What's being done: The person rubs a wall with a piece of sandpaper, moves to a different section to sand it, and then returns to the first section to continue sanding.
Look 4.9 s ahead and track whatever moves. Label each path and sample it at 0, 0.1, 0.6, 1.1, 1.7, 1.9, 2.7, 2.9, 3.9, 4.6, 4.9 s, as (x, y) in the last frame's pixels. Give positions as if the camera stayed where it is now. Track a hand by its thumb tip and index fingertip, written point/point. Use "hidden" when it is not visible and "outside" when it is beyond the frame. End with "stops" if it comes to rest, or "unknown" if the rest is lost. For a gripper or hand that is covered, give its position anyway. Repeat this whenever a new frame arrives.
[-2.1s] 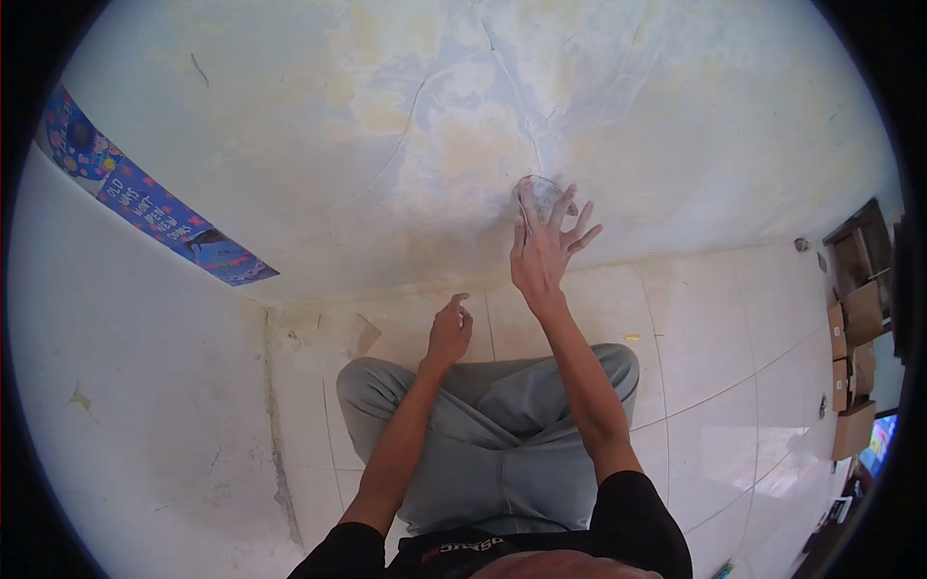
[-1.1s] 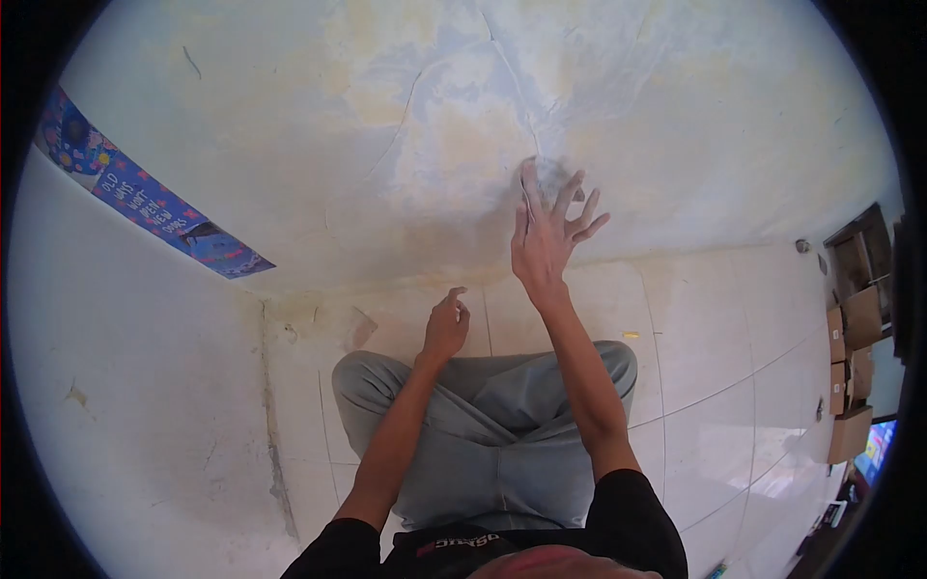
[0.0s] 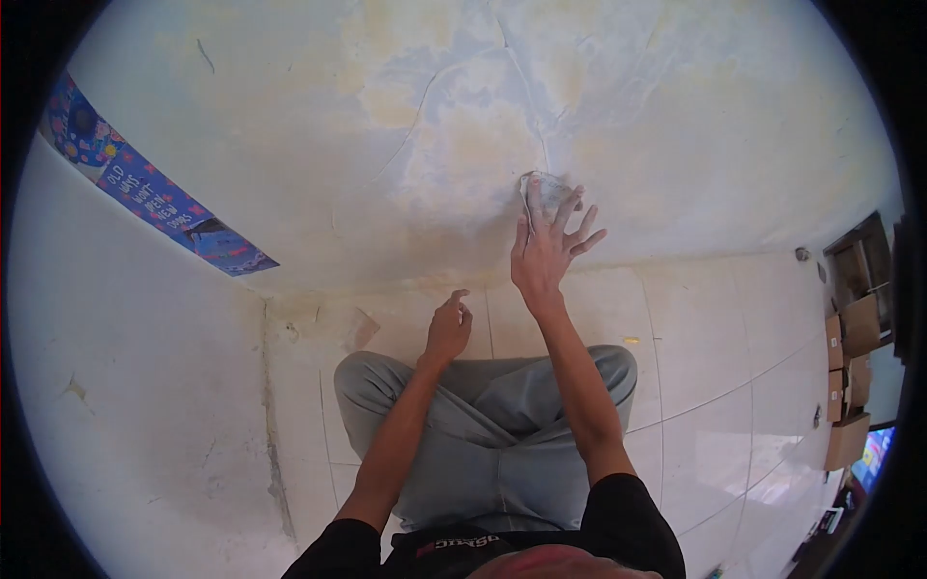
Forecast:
worn gray sandpaper piece: (546, 194) (548, 196) (548, 169) (550, 172) (551, 186) (548, 128) (555, 151) (555, 171) (550, 112) (550, 152) (555, 142)
right hand: (523, 214)/(531, 178) (522, 212)/(531, 176) (523, 192)/(534, 151) (524, 196)/(534, 157) (530, 206)/(536, 169) (520, 163)/(527, 118) (526, 174)/(530, 132) (529, 187)/(535, 148) (525, 147)/(525, 99) (524, 171)/(531, 126) (524, 163)/(533, 119)

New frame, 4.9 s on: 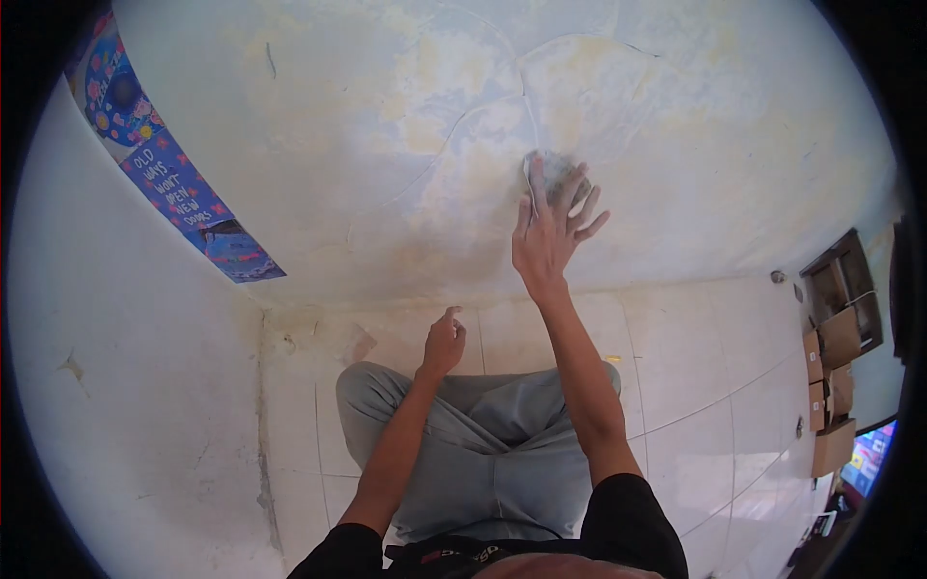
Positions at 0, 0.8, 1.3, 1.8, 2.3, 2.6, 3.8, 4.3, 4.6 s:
worn gray sandpaper piece: (552, 175) (552, 168) (553, 182) (554, 163) (561, 179) (556, 164) (552, 182) (546, 140) (554, 179)
right hand: (525, 193)/(535, 155) (524, 189)/(531, 151) (532, 197)/(535, 162) (527, 185)/(531, 147) (536, 196)/(538, 157) (530, 184)/(531, 145) (530, 200)/(532, 163) (521, 166)/(524, 124) (532, 194)/(533, 156)

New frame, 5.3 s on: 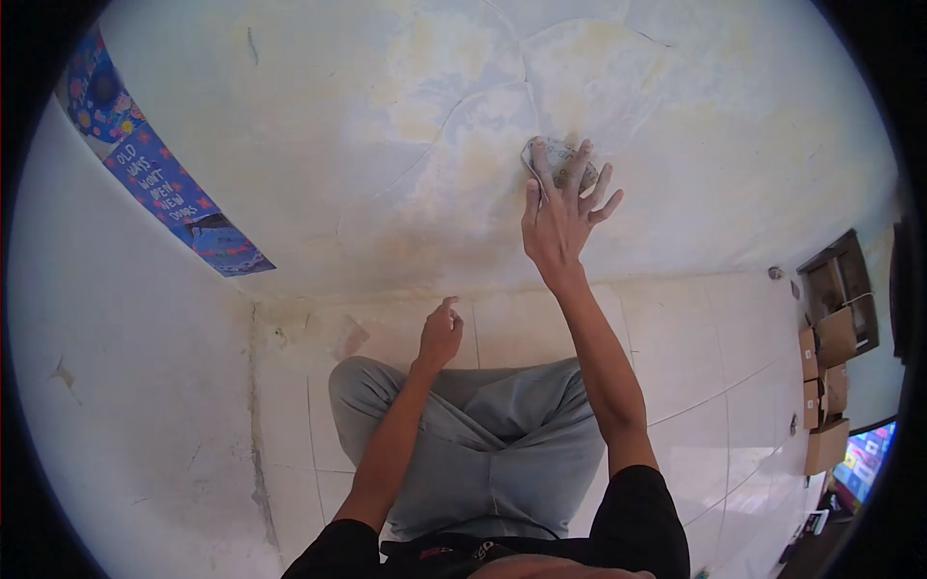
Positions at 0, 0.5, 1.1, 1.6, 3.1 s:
right hand: (532, 179)/(534, 142) (528, 176)/(528, 139) (530, 170)/(532, 128) (532, 174)/(533, 134) (530, 161)/(530, 119)

